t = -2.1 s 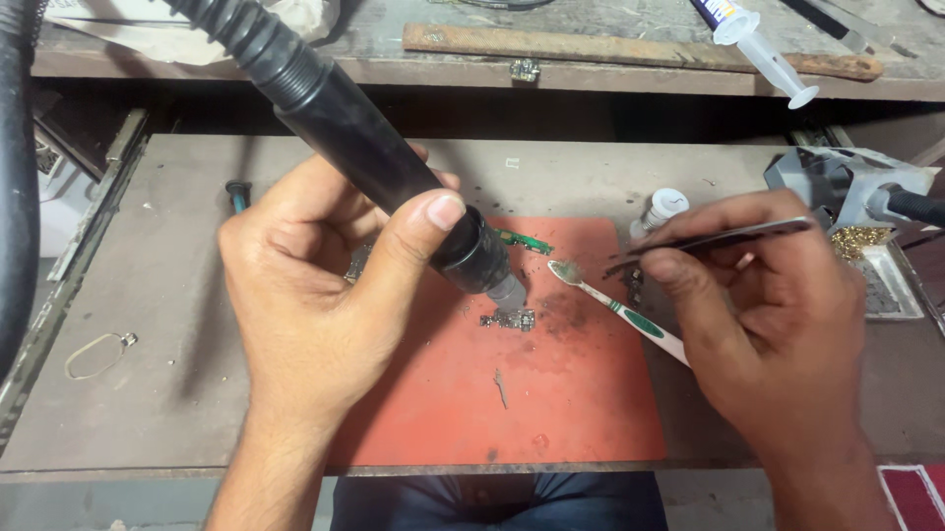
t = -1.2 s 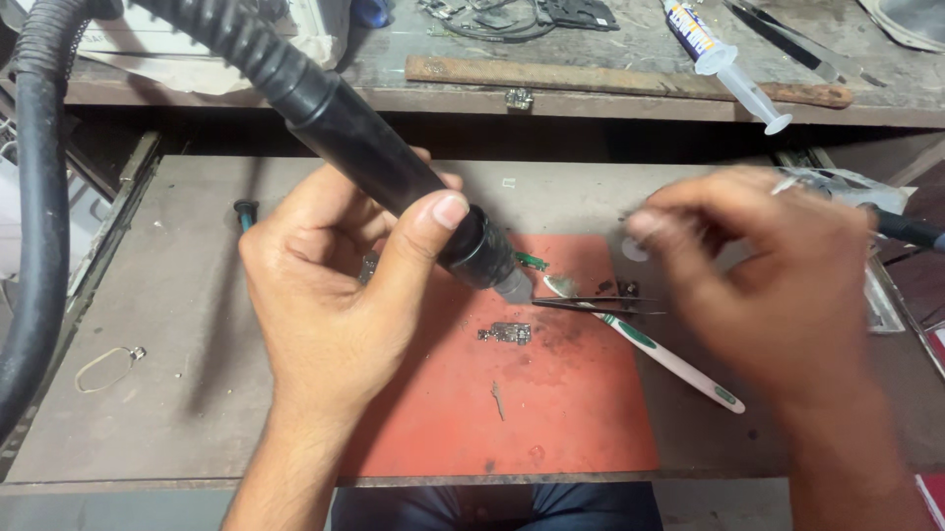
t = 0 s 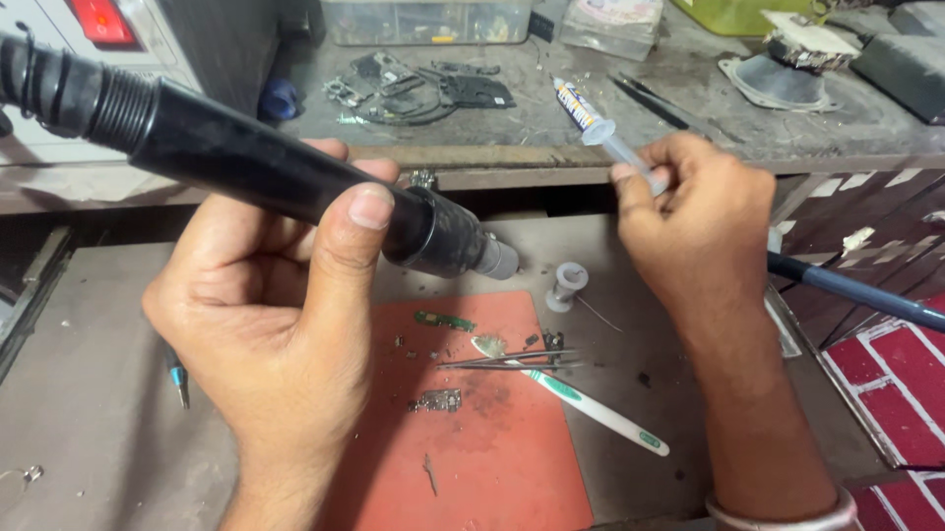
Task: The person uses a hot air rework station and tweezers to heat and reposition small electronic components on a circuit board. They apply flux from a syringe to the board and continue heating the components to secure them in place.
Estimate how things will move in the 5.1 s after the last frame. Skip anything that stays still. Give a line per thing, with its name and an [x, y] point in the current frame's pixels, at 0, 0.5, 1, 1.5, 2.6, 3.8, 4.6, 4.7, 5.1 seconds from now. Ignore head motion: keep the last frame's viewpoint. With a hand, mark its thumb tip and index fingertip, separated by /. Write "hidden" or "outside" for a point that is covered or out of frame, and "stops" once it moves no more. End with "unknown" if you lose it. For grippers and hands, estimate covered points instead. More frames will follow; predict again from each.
black hot air gun handpiece: [303, 183] [297, 182] [289, 211] [271, 248] [299, 262] [335, 267] [337, 272] stops
flux paste syringe with blue label: [605, 139] [730, 161] [672, 235] [620, 279] [597, 309] stops
left hand: [372, 190]/[333, 157] [357, 188]/[325, 151] [353, 212]/[322, 176] [335, 248]/[304, 213] [355, 268]/[327, 235] [378, 279]/[358, 253] [378, 285]/[358, 257] stops
right hand: [619, 170]/[644, 161] [843, 143]/[807, 150] [708, 219]/[733, 197] [635, 273]/[731, 210] [602, 331]/[717, 257] [588, 335]/[702, 264] [592, 336]/[708, 271] stops

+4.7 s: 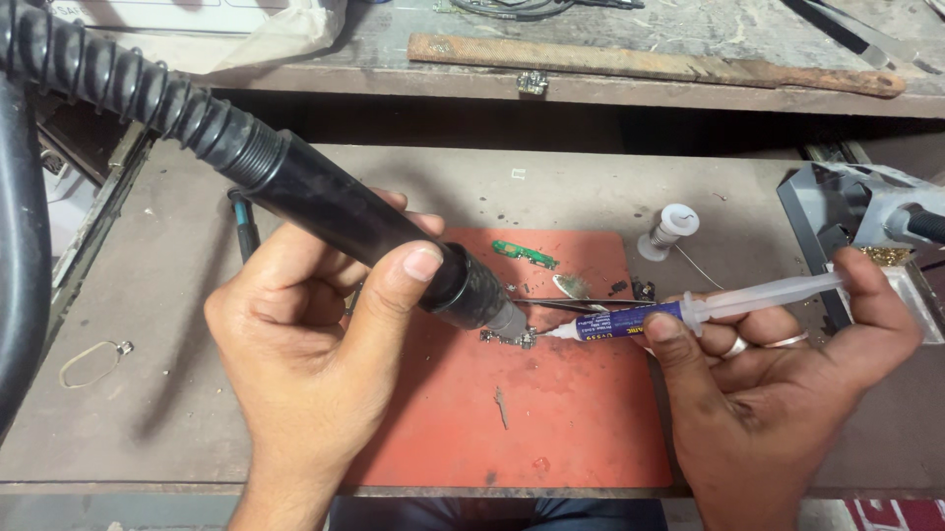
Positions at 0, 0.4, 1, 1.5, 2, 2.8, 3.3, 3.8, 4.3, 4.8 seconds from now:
black hot air gun handpiece: [376, 230] [370, 234] [363, 236] [366, 235] [366, 235] [369, 242] [366, 242] [364, 237] [360, 237] [350, 232]
flux paste syringe with blue label: [694, 310] [694, 310] [695, 304] [672, 319] [655, 317] [649, 319] [649, 323] [647, 319] [666, 318] [658, 311]
left hand: [423, 248]/[403, 214] [417, 250]/[397, 217] [409, 254]/[388, 223] [414, 252]/[396, 220] [414, 252]/[396, 219] [413, 258]/[391, 224] [412, 258]/[390, 221] [409, 255]/[387, 218] [407, 254]/[384, 217] [399, 252]/[376, 213]
right hand: [662, 321]/[839, 260] [657, 324]/[837, 261] [665, 333]/[871, 270] [629, 343]/[844, 257] [614, 340]/[818, 249] [609, 346]/[807, 259] [608, 348]/[809, 259] [608, 346]/[813, 268] [621, 341]/[846, 273] [616, 332]/[824, 257]

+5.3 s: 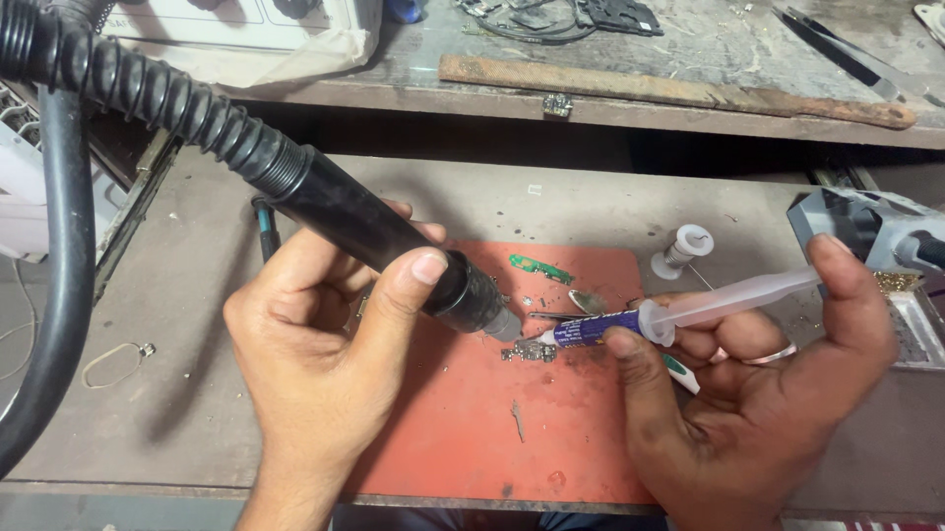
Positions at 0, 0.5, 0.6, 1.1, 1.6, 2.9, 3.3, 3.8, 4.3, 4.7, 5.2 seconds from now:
black hot air gun handpiece: [387, 242] [385, 242] [385, 242] [384, 243] [383, 244] [340, 179] [356, 167] [342, 198] [340, 234] [357, 225] [379, 238]
metal tweezers: [576, 316] [576, 316] [576, 316] [576, 316] [576, 316] [576, 316] [576, 316] [576, 316] [592, 338] [654, 317] [655, 321]
flux paste syringe with blue label: [667, 317] [662, 318] [659, 320] [659, 321] [685, 320] [810, 75] [763, 89] stops
left hand: [427, 258]/[411, 223] [428, 258]/[408, 222] [426, 257]/[408, 222] [425, 259]/[408, 228] [424, 259]/[407, 223] [410, 196]/[370, 140] [428, 176]/[379, 114] [413, 204]/[362, 143] [404, 229]/[367, 182] [415, 237]/[385, 201] [434, 252]/[406, 213]
right hand: [631, 334]/[817, 269] [626, 336]/[812, 268] [625, 336]/[812, 267] [625, 339]/[811, 267] [649, 338]/[840, 282] [819, 89]/outside [769, 75]/[822, 91] [721, 222]/[755, 194] [613, 350]/[605, 306] [675, 330]/[650, 277] [640, 337]/[645, 307]

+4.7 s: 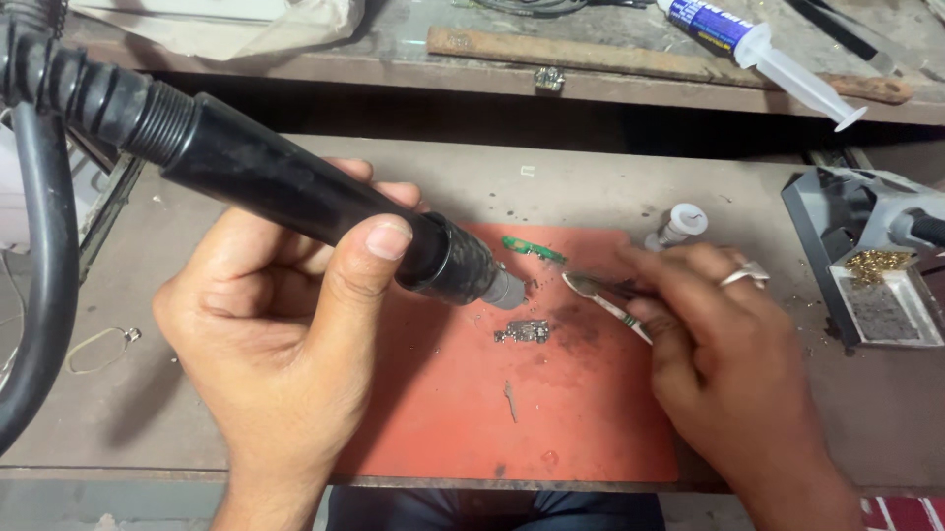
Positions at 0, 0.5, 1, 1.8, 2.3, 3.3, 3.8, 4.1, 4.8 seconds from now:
black hot air gun handpiece: [334, 207] [357, 220] [375, 226] [388, 227] [388, 230] stops
metal tweezers: [628, 291] [630, 296] [638, 303] [631, 305] [625, 305] stops
left hand: [391, 216]/[362, 182] [412, 233]/[384, 195] [417, 248]/[391, 211] [437, 247]/[410, 202] [433, 250]/[407, 206] [433, 252]/[408, 209] [437, 255]/[412, 214] stops
right hand: [651, 306]/[626, 255] [618, 314]/[623, 285] [627, 319]/[639, 293] [619, 321]/[622, 295] [612, 326]/[616, 294] stops

